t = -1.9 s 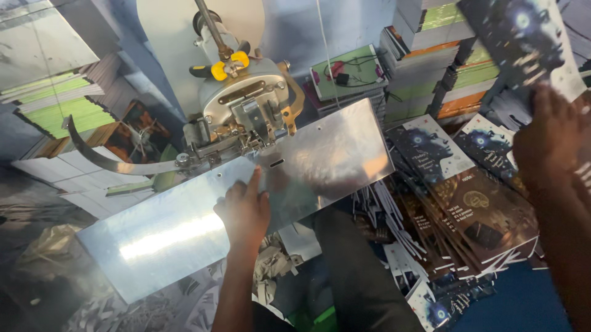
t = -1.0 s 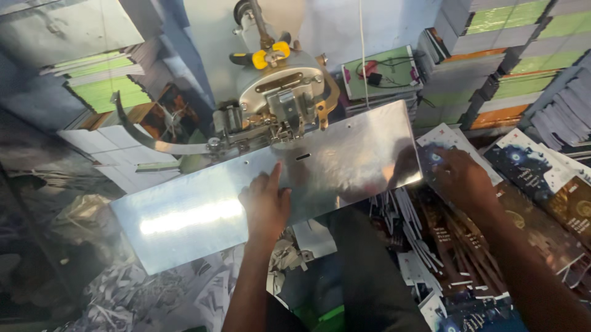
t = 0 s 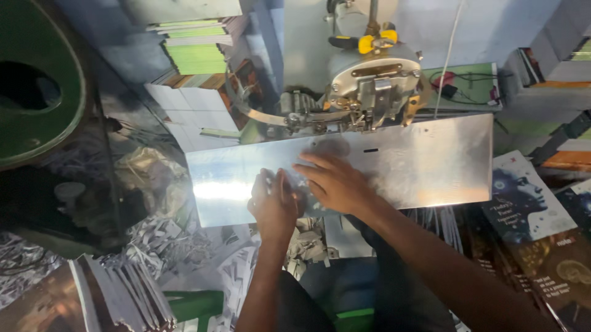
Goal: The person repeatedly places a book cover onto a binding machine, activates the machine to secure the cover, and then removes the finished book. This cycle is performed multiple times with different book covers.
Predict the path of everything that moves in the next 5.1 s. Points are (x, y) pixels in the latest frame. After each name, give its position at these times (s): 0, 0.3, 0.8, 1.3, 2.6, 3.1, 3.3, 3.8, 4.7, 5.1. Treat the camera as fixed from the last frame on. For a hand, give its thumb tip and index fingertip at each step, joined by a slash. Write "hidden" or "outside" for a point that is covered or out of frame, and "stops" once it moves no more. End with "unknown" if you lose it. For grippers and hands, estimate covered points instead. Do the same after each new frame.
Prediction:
blue and brown glossy booklet: (42, 304) (42, 304) (42, 304) outside outside outside outside outside outside outside
left hand: (287, 185)/(280, 169) (286, 194)/(276, 171) (249, 231)/(233, 209) (126, 331)/(84, 317) outside/(84, 323) (117, 329)/(93, 317) (126, 323)/(104, 310) (158, 306)/(133, 293) (121, 241)/(110, 237) (118, 239)/(115, 239)
right hand: (310, 184)/(296, 167) (276, 171)/(263, 152) (261, 168)/(260, 140) (259, 166)/(258, 141) (262, 166)/(261, 140) (234, 196)/(231, 167) (204, 233)/(202, 203) (154, 268)/(155, 272) (181, 263)/(180, 247) (187, 265)/(194, 244)

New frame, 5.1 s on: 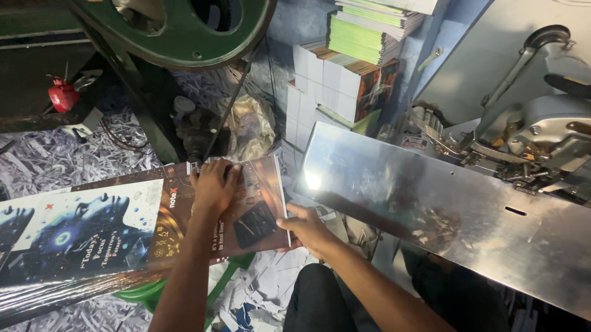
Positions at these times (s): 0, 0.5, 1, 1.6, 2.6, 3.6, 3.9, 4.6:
blue and brown glossy booklet: (159, 219) (160, 220) (203, 218) (229, 215) (246, 181) (227, 156) (238, 108) (321, 163)
left hand: (236, 168)/(231, 166) (227, 163)/(220, 161) (211, 157)/(204, 170) (136, 163)/(124, 173) (84, 157)/(83, 145) (81, 102)/(84, 102) (105, 41)/(108, 39) (233, 93)/(237, 86)
right hand: (281, 223)/(286, 206) (273, 229)/(270, 228) (321, 232)/(316, 230) (359, 233)/(350, 238) (434, 170)/(392, 221) (414, 221)/(400, 213) (407, 178)/(393, 170) (464, 178)/(469, 192)

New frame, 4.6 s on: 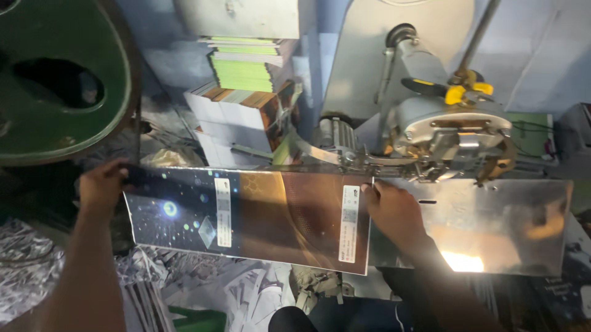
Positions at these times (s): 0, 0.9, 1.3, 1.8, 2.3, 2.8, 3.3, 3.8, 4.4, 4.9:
blue and brown glossy booklet: (238, 215) (309, 217) (319, 217) (321, 217) (352, 220) (368, 224) (389, 222) (409, 224) (446, 225) (459, 226)
left hand: (125, 171)/(128, 161) (196, 178)/(196, 165) (205, 175)/(206, 164) (205, 176)/(204, 165) (232, 178)/(230, 165) (244, 181)/(243, 168) (266, 183)/(264, 169) (282, 185)/(279, 170) (308, 194)/(309, 182) (316, 197)/(323, 185)
right hand: (366, 187)/(376, 197) (444, 189)/(456, 199) (458, 197)/(455, 173) (461, 200)/(461, 174) (493, 199)/(492, 173) (513, 202)/(512, 177) (536, 197)/(536, 177) (559, 201)/(561, 178) (457, 195)/(458, 170) (468, 195)/(472, 176)

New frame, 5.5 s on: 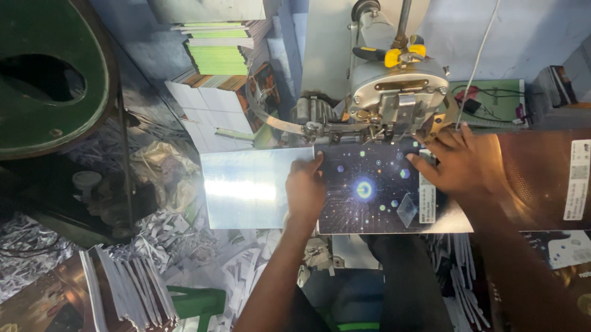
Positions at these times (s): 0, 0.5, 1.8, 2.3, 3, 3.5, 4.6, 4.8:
blue and brown glossy booklet: (448, 184) (462, 183) (509, 181) (511, 185) outside outside (554, 268) (554, 268)
left hand: (317, 174)/(321, 155) (328, 172)/(335, 152) (363, 182)/(370, 163) (365, 185)/(372, 164) (373, 185)/(379, 164) (373, 185)/(379, 162) (327, 186)/(327, 169) (302, 185)/(292, 167)
right hand: (411, 162)/(415, 134) (424, 159)/(430, 138) (421, 166)/(426, 137) (503, 169)/(491, 128) outside (557, 255)/(562, 233) (466, 197)/(467, 172) (414, 190)/(410, 169)

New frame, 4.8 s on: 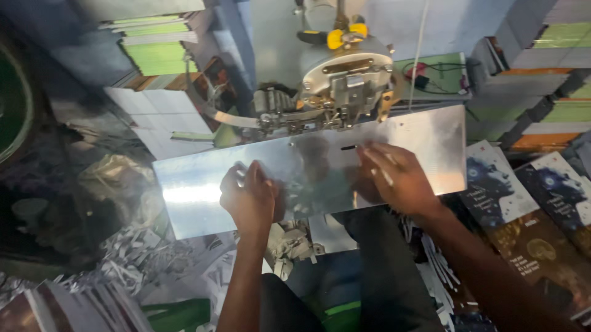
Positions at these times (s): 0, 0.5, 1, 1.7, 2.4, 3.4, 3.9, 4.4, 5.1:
blue and brown glossy booklet: (18, 315) (18, 315) (18, 315) outside outside outside outside outside (103, 290)
left hand: (267, 181)/(253, 164) (259, 192)/(250, 174) (222, 230)/(211, 212) outside (122, 329)/(103, 311) (100, 264)/(102, 259) (98, 267)/(96, 263) (100, 261)/(101, 261) outside/(8, 330)
right hand: (375, 170)/(368, 150) (279, 179)/(260, 158) (251, 173)/(247, 144) (246, 174)/(242, 144) (205, 229)/(205, 208) (193, 266)/(192, 244) (198, 269)/(204, 235) (210, 269)/(209, 268) (276, 219)/(273, 226)

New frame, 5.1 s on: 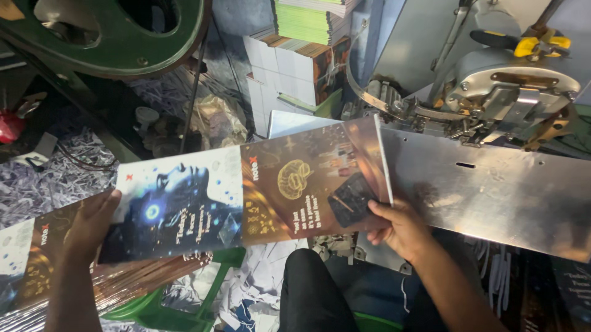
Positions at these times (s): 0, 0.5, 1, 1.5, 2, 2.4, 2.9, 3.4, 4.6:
blue and brown glossy booklet: (243, 196) (250, 180) (239, 199) (222, 203) (198, 124) (229, 120) (282, 150) (334, 160) (361, 168)
left hand: (113, 197)/(120, 198) (73, 209)/(77, 189) (60, 173)/(53, 153) (48, 158)/(39, 140) (41, 76)/(28, 52) (97, 52)/(89, 35) (188, 98)/(190, 86) (226, 108)/(230, 92) (253, 115)/(256, 99)
right hand: (375, 204)/(366, 209) (385, 186)/(379, 190) (404, 191)/(415, 218) (410, 222)/(401, 226) (349, 181)/(339, 176) (363, 143)/(357, 140) (404, 148)/(419, 156) (465, 156)/(475, 165) (509, 176)/(525, 147)

